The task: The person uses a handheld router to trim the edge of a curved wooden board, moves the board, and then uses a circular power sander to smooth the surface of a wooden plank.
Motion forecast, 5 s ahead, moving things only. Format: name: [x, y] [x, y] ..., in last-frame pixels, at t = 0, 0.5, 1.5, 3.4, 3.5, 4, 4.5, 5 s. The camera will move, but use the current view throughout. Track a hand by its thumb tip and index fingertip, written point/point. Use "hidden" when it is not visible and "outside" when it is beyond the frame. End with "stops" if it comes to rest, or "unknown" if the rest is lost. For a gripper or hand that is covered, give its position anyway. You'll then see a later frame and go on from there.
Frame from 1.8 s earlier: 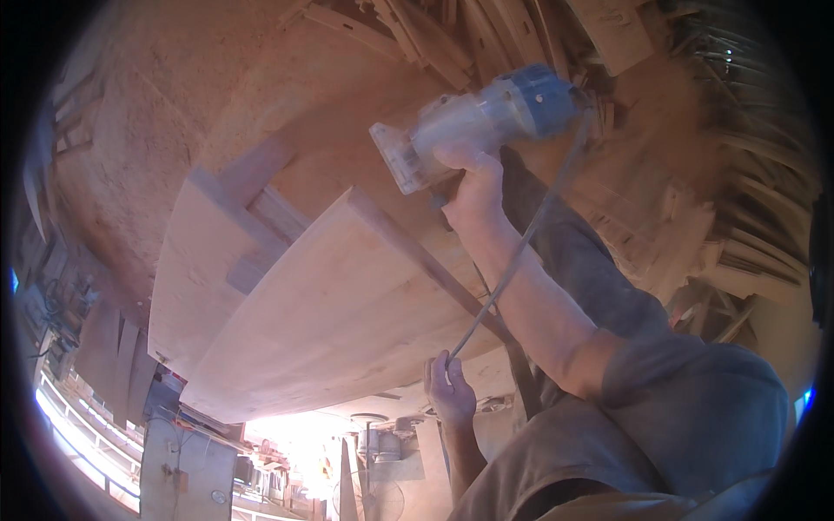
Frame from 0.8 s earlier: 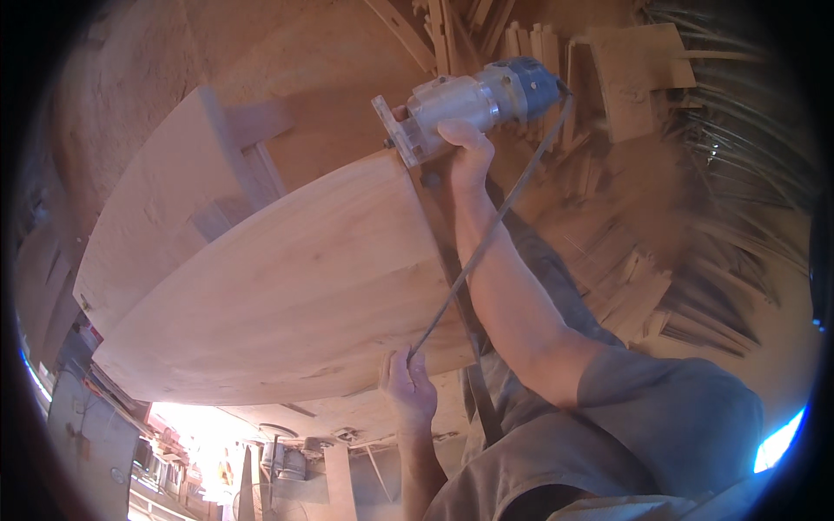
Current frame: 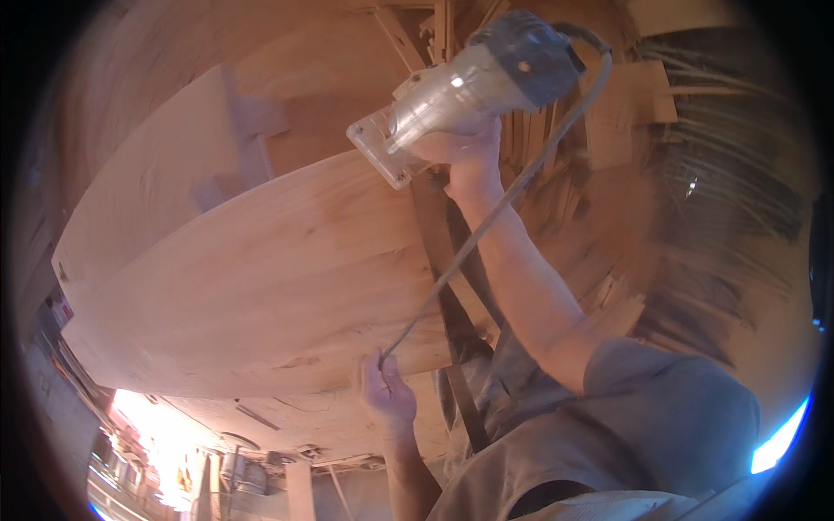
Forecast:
blue and silver corded trim router: [467, 94] [366, 131] [230, 175] [156, 247] [221, 194] [383, 153] [184, 191] [101, 300]
left hand: [387, 359]/[379, 350] [292, 364]/[286, 362] [306, 351]/[289, 358] [223, 325]/[213, 332] [222, 318]/[210, 327] [226, 320]/[214, 330] [232, 310]/[216, 324] [203, 300]/[194, 324]
right hand: [423, 136]/[430, 88] [359, 190]/[329, 124] [255, 213]/[222, 177] [200, 260]/[153, 234] [221, 212]/[188, 194] [383, 195]/[312, 125] [203, 242]/[190, 232] [118, 303]/[92, 289]

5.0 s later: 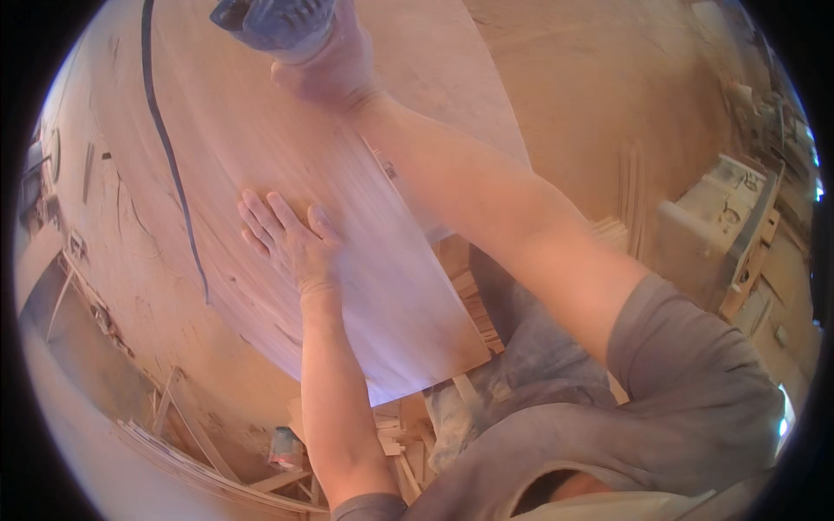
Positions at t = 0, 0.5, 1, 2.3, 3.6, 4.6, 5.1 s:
blue and silver corded trim router: [284, 23] [405, 213] [348, 38] hidden hidden hidden hidden
left hand: [312, 210]/[267, 194] [315, 212]/[268, 194] [317, 171]/[269, 165] [267, 89]/[221, 77] unknown
right hand: [278, 62]/[309, 4] [379, 206]/[386, 164] [311, 85]/[313, 42] unknown

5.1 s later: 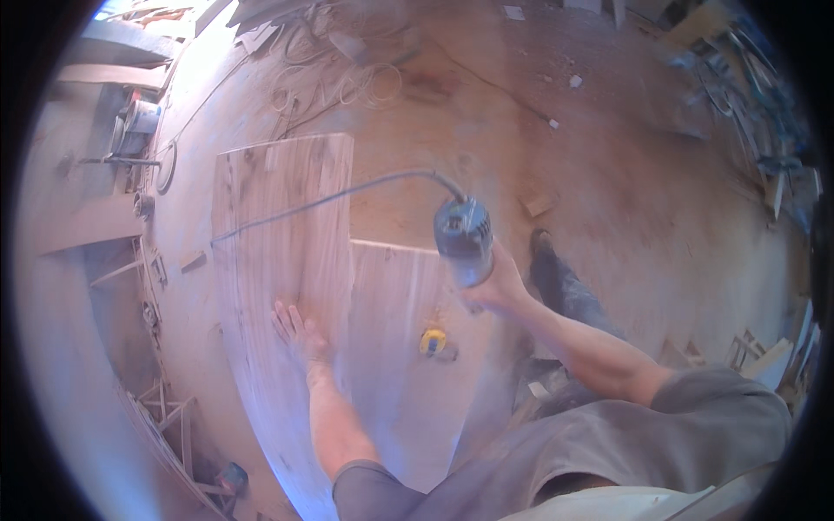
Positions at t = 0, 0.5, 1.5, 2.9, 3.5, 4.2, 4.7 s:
blue and silver corded trim router: [465, 244] [443, 153] [393, 63] [291, 90] [326, 85] [311, 106] hidden
long pale wooden board: [287, 319] [287, 319] [287, 319] [287, 319] [287, 319] [287, 319] [295, 394]
left hand: [308, 321]/[292, 305] [315, 212]/[325, 205] [351, 53]/[335, 79] [253, 204]/[246, 227] [248, 202]/[234, 224] [259, 200]/[247, 226] [309, 212]/[329, 232]
right hand: [461, 289]/[470, 243] [476, 196]/[454, 150] [407, 89]/[405, 65] [283, 97]/[288, 99] [322, 94]/[327, 90] [317, 130]/[320, 129] [255, 187]/[269, 186]

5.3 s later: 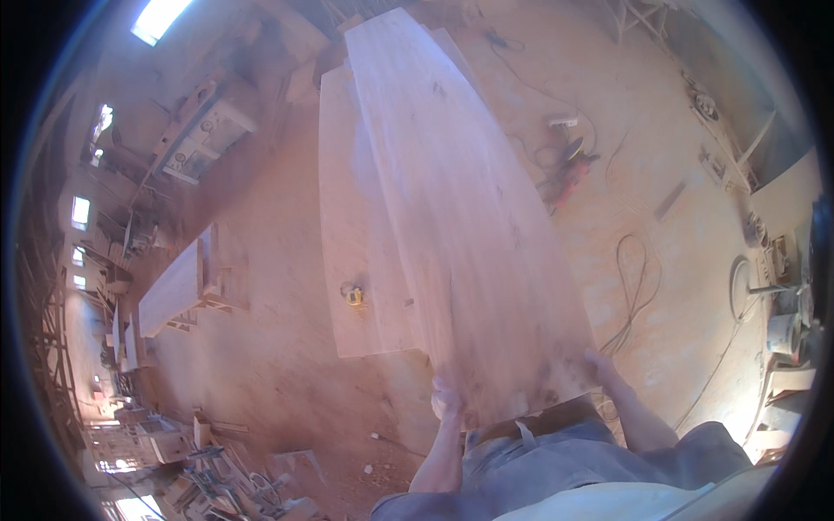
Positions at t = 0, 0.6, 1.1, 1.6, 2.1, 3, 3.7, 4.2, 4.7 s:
long pale wooden board: [463, 208] [492, 205] [426, 219] [410, 204] [454, 241] [444, 243] [439, 251] [432, 246] [428, 262]
left hand: [441, 381]/[451, 387] [526, 357]/[523, 356] [489, 348]/[486, 321] [505, 364]/[468, 329] [538, 363]/[532, 304] [542, 373]/[534, 358] [532, 373]/[531, 356] [513, 367]/[531, 346] [499, 387]/[529, 333]
right hand: [587, 351]/[578, 354] [611, 394]/[638, 377] [514, 436]/[540, 404] [508, 424]/[533, 400] [538, 450]/[577, 440] [513, 490]/[520, 486] [504, 499]/[511, 494] [560, 478]/[564, 472] [645, 378]/[647, 365]

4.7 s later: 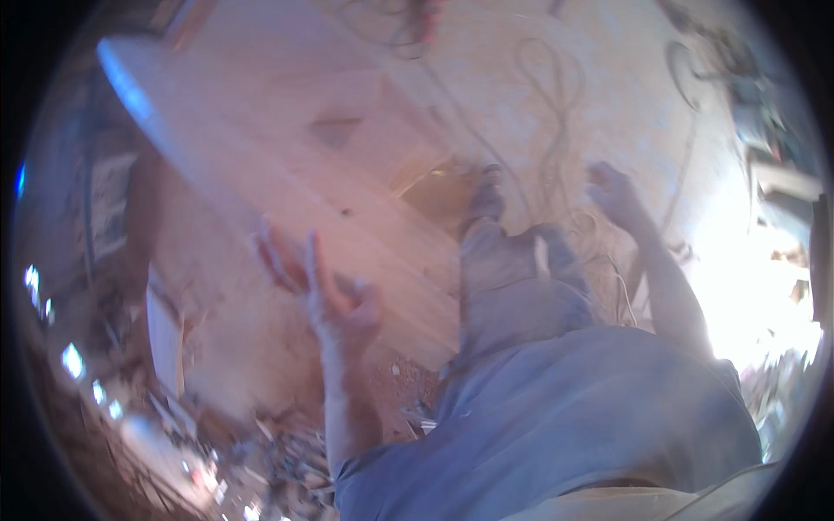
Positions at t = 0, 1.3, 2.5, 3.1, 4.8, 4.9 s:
long pale wooden board: [261, 189] [243, 99] [172, 83] [150, 58] [132, 57] [138, 58]
left hand: [351, 281]/[315, 224] [354, 243]/[308, 271] [202, 148]/[173, 175] [163, 60]/[141, 81] [143, 32]/[153, 39] [150, 33]/[154, 35]
right hand: [591, 187]/[588, 170] [649, 139]/[652, 138] outside outside outside outside/[143, 0]

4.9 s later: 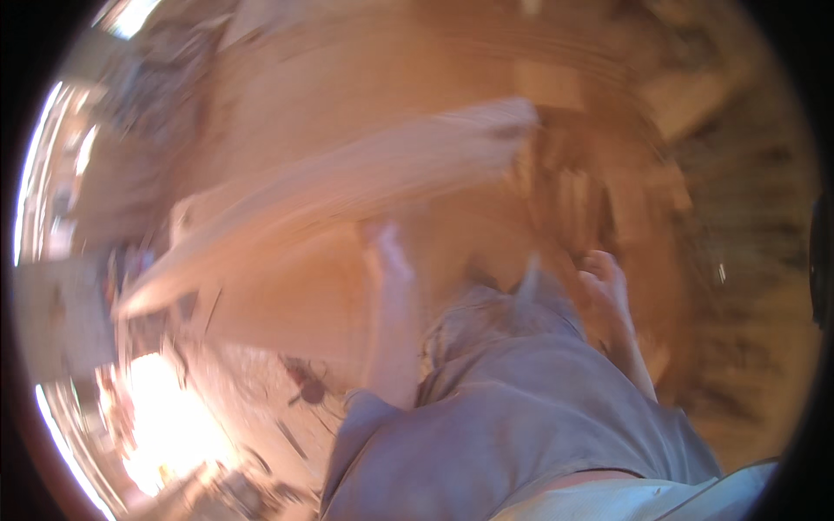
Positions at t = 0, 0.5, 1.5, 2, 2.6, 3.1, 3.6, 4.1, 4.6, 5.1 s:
long pale wooden board: [319, 202] [294, 209] [340, 269] [370, 303] [458, 335] [457, 337] [456, 332] [456, 336] [372, 326] [290, 300]
left hand: [397, 229]/[390, 230] [450, 225]/[463, 229] [481, 270]/[484, 255] [478, 294]/[474, 274] [594, 306]/[578, 302] [596, 249]/[589, 248] [588, 265]/[586, 267] [586, 269]/[584, 270] [555, 307]/[527, 346] [541, 301]/[526, 352]
right hand: [591, 279]/[595, 261] [538, 146]/[503, 112] [556, 277]/[483, 240] [505, 330]/[436, 299] [474, 340]/[463, 343] [466, 342]/[461, 340] [465, 338]/[462, 338] [470, 339]/[467, 338] [439, 287]/[402, 291] [457, 193]/[445, 206]

